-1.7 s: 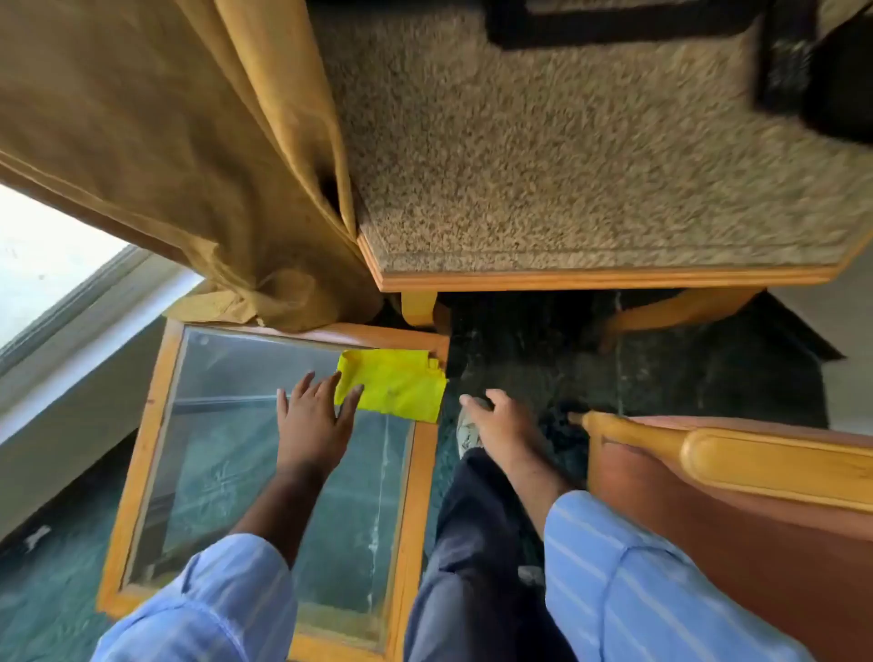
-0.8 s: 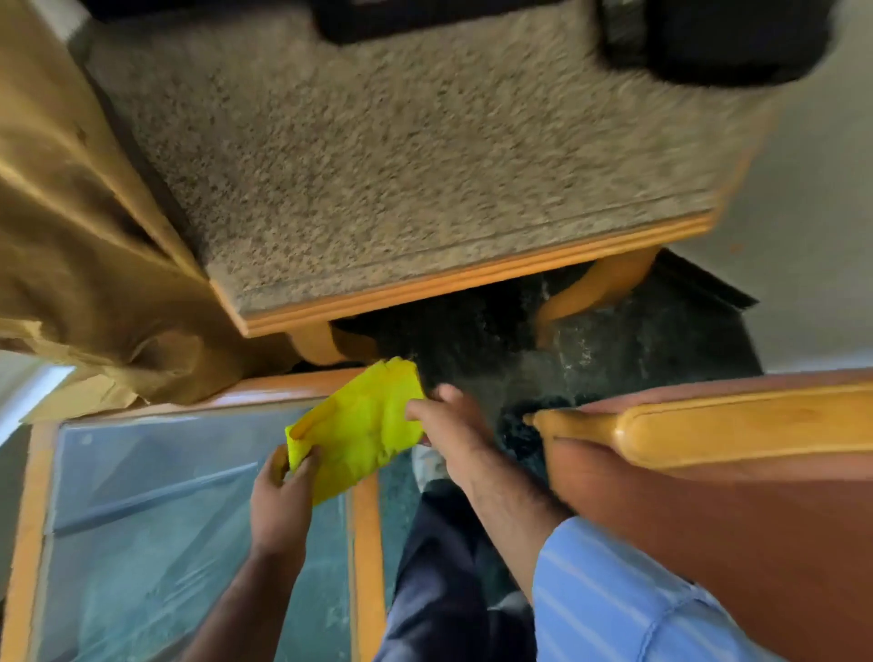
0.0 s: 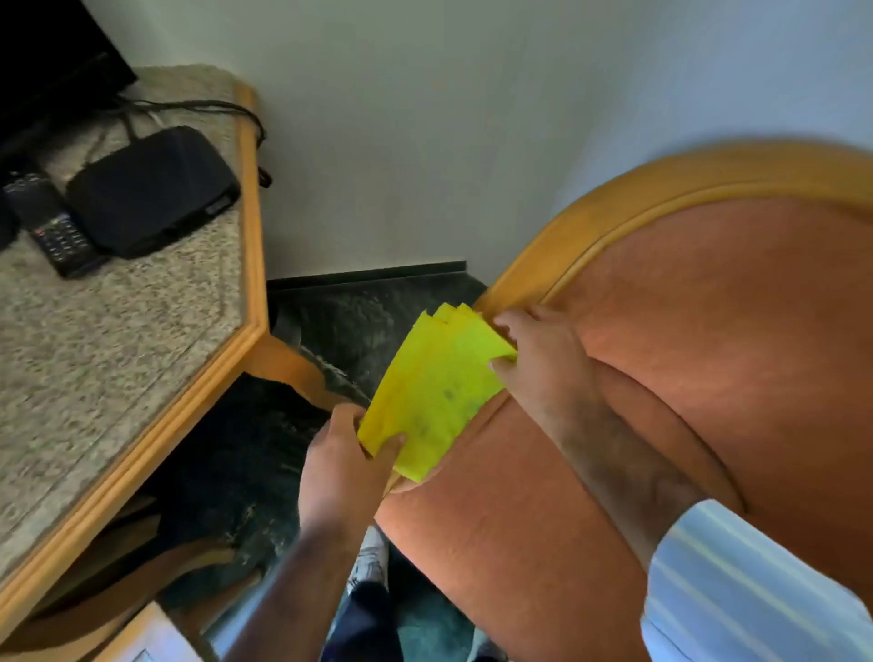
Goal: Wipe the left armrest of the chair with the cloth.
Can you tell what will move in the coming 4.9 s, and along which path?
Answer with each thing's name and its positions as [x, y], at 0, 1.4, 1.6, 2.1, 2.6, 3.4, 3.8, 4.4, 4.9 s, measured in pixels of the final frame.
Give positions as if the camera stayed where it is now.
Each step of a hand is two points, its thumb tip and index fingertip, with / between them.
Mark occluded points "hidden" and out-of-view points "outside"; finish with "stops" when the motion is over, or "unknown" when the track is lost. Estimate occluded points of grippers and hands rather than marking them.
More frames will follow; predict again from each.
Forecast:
yellow cloth: [436, 389] [430, 395] [431, 396] [456, 371] [451, 382] [395, 447] [432, 405] [395, 440] [379, 451]
left hand: [396, 440]/[361, 410] [458, 437]/[443, 376] [437, 464]/[425, 400] [469, 425]/[457, 362] [437, 434]/[444, 379] [374, 500]/[396, 445] [401, 470]/[419, 418] [367, 484]/[398, 438] [336, 506]/[373, 468]
right hand: [481, 363]/[501, 316] [479, 252]/[506, 221] [477, 254]/[504, 227] [481, 253]/[515, 261] [482, 249]/[515, 260] [480, 251]/[515, 260] stops

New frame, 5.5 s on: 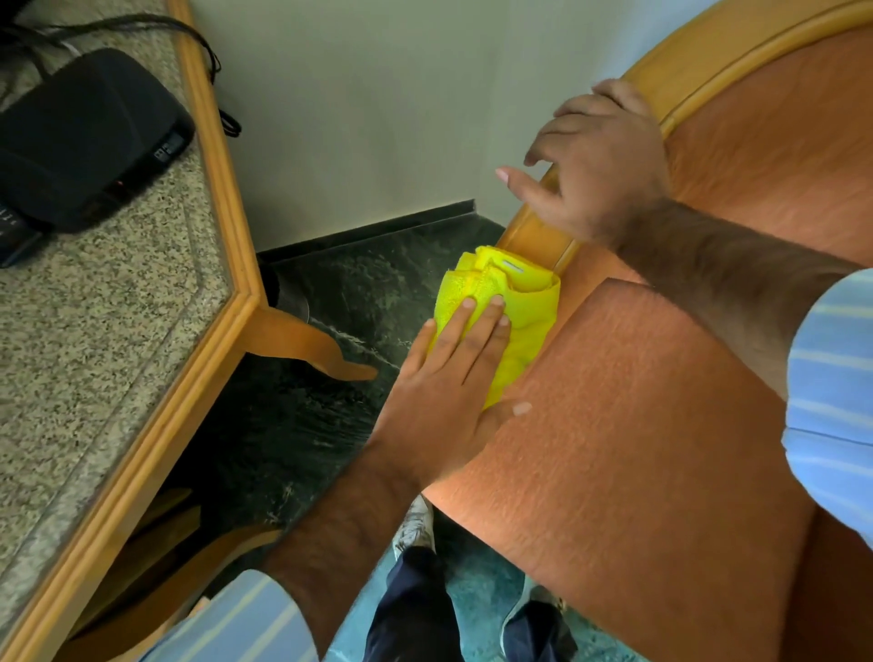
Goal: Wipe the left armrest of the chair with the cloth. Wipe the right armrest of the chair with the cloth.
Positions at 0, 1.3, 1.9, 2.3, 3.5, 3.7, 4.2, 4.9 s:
yellow cloth: [494, 321] outside outside outside outside outside outside outside
left hand: [520, 393]/[497, 316] outside outside outside outside outside outside outside
right hand: [507, 162]/[539, 155] outside outside outside outside outside outside outside

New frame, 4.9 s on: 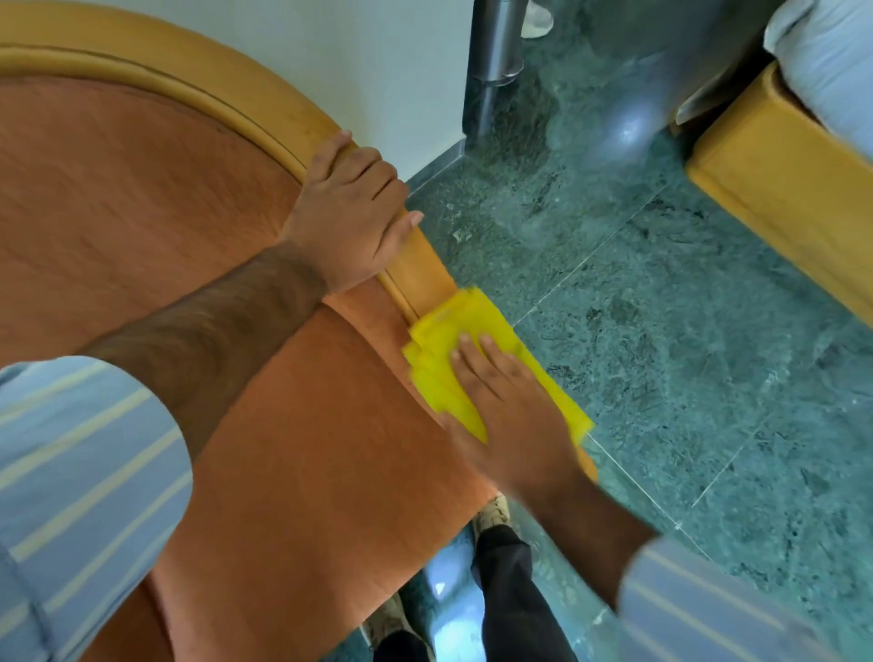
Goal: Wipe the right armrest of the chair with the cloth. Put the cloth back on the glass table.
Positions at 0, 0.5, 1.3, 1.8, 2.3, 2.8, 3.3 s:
yellow cloth: [488, 375] [514, 412] [477, 373] [271, 334] outside outside outside
left hand: [414, 203]/[386, 192] [414, 202]/[385, 191] [435, 353]/[411, 344] [194, 372]/[159, 339] outside outside outside
right hand: [446, 405]/[459, 348] [477, 453]/[480, 395] [510, 393]/[528, 382] [306, 313]/[329, 282] outside outside outside

